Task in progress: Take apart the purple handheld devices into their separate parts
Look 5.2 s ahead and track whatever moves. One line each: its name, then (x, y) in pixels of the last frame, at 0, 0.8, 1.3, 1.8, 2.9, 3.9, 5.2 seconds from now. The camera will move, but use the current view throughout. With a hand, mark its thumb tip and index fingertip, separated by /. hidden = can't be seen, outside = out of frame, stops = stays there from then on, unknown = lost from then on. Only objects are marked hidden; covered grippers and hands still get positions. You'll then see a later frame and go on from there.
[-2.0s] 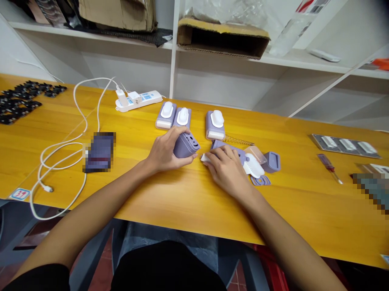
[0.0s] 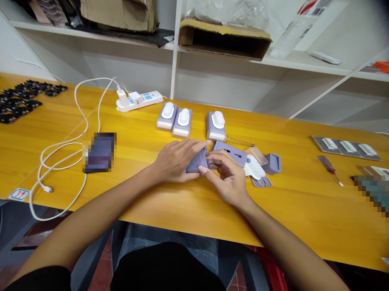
purple device body with white oval top: (196, 162) (220, 141) (218, 142) (215, 141) (197, 153) (199, 156) (196, 144)
purple hollow end cap: (203, 157) (193, 143) (191, 146) (189, 143) (200, 129) (225, 146) (222, 146)
left hand: (205, 172)/(211, 144) (196, 145)/(190, 129) (194, 145)/(193, 140) (195, 141)/(193, 142) (201, 153)/(200, 131) (201, 166)/(204, 143) (197, 141)/(190, 137)
right hand: (202, 168)/(204, 162) (237, 146)/(240, 145) (235, 146)/(238, 144) (231, 147)/(235, 146) (192, 175)/(211, 138) (216, 156)/(232, 133) (214, 156)/(224, 152)

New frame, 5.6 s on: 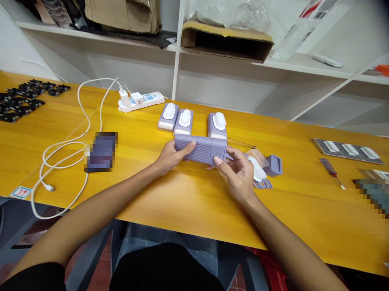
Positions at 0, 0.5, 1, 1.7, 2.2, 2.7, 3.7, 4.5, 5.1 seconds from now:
purple device body with white oval top: (194, 148) (195, 150) (193, 151) (193, 152) (193, 153) (193, 153) (193, 151) (191, 147) (187, 143)
purple hollow end cap: (218, 152) (219, 154) (216, 158) (215, 159) (215, 163) (216, 162) (219, 159) (224, 154) (228, 153)
left hand: (198, 142)/(194, 147) (198, 140)/(191, 147) (198, 142)/(188, 150) (197, 142)/(187, 150) (197, 144)/(190, 151) (196, 141)/(189, 149) (194, 138)/(188, 149) (190, 133)/(178, 136) (186, 130)/(180, 141)
right hand: (215, 158)/(218, 152) (217, 156)/(221, 154) (210, 162)/(219, 158) (209, 163)/(217, 158) (208, 166)/(215, 162) (211, 166)/(215, 161) (216, 157)/(216, 160) (224, 150)/(223, 154) (228, 148)/(227, 155)

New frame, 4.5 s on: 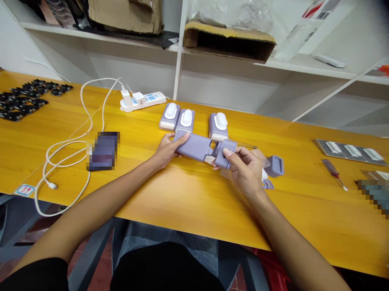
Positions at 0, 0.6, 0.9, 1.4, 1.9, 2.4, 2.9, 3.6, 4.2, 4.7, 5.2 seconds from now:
purple device body with white oval top: (192, 146) (189, 142) (186, 138) (182, 133) (179, 130) (199, 144) stops
purple hollow end cap: (226, 154) (230, 153) (237, 151) (249, 144) (258, 142) (261, 142) (253, 145) (243, 147) (239, 148) (232, 151) (220, 159)
long wire spring: hidden (211, 149) (216, 144) (220, 138) (231, 135) (231, 135) (220, 141) (215, 150) (212, 153) (209, 159) (205, 164)
small purple oval plate: hidden hidden hidden (200, 130) (211, 127) (211, 128) (201, 143) (195, 155) (193, 161) (194, 168) hidden
left hand: (192, 133)/(179, 136) (188, 130)/(182, 141) (184, 125)/(183, 135) (178, 119)/(178, 130) (178, 122)/(173, 137) (191, 154)/(191, 154) (193, 151)/(183, 155) (192, 151)/(195, 142) (187, 157)/(205, 142) (204, 177)/(212, 153) (209, 172)/(204, 165)
right hand: (225, 150)/(225, 154) (229, 148)/(229, 155) (238, 145)/(237, 153) (252, 138)/(251, 150) (266, 134)/(258, 150) (270, 135)/(258, 146) (265, 137)/(249, 148) (250, 140)/(240, 154) (243, 141)/(236, 151) (234, 146)/(230, 155) (221, 158)/(217, 159)

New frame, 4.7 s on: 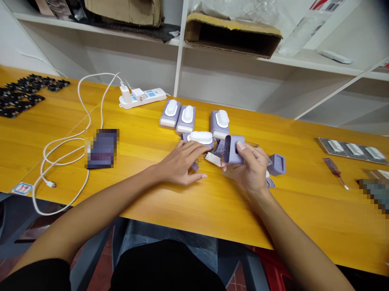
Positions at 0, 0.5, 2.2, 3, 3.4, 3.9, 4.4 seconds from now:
purple hollow end cap: (234, 150) (221, 158) (254, 142) (233, 151) (225, 154) (203, 165) (205, 166)
long wire spring: (210, 158) (206, 163) (209, 158) (201, 163) (196, 154) (189, 142) (181, 146)
small purple oval plate: (195, 167) hidden hidden hidden hidden hidden (187, 162)
left hand: (205, 176)/(214, 151) (210, 170)/(205, 163) (200, 158)/(192, 164) (194, 163)/(195, 161) (189, 154)/(193, 152) (189, 142)/(193, 140) (187, 137)/(187, 144)
right hand: (237, 144)/(232, 153) (223, 156)/(218, 158) (263, 135)/(257, 148) (236, 147)/(235, 140) (230, 151)/(225, 146) (202, 171)/(201, 160) (200, 178)/(202, 159)

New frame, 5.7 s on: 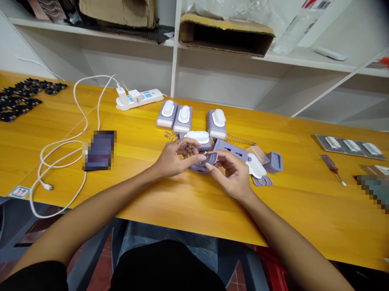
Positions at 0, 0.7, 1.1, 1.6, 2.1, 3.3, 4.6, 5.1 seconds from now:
long wire spring: (193, 150) (223, 150) (235, 147) (222, 153) hidden hidden hidden hidden
small purple oval plate: (211, 158) (197, 157) (199, 151) (189, 143) (202, 152) (205, 156) (203, 157) (196, 167)
left hand: (205, 159)/(201, 149) (205, 160)/(210, 155) (205, 159)/(205, 147) (198, 147)/(201, 137) (204, 159)/(210, 149) (205, 167)/(214, 150) (209, 167)/(213, 155) (208, 159)/(198, 174)
right hand: (207, 164)/(208, 157) (203, 165)/(204, 159) (207, 163)/(207, 154) (205, 174)/(204, 174) (203, 165)/(199, 157) (206, 165)/(203, 159) (206, 168)/(202, 157) (205, 169)/(200, 162)

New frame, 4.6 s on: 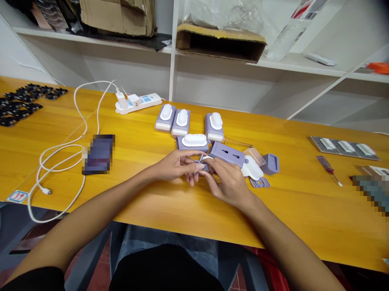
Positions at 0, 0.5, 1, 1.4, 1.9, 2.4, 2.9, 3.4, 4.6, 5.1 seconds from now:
long wire spring: hidden hidden hidden hidden hidden (229, 151) (243, 136) (238, 140) (236, 139) (232, 137)
small purple oval plate: (201, 159) (194, 169) (196, 168) (198, 166) (195, 167) (190, 151) (191, 152) stops
left hand: (207, 169)/(211, 157) (205, 162)/(196, 177) (203, 159)/(193, 178) (206, 167)/(196, 176) (205, 160)/(193, 177) (197, 155)/(183, 164) (197, 158)/(182, 166) (197, 159)/(181, 166) (198, 159)/(182, 166) (197, 162)/(182, 164)
right hand: (203, 170)/(200, 160) (203, 172)/(197, 165) (202, 173)/(198, 165) (201, 171)/(199, 163) (202, 171)/(199, 160) (222, 155)/(224, 140) (244, 141)/(239, 131) (244, 143)/(236, 137) (237, 145)/(235, 137) (231, 146)/(226, 139)

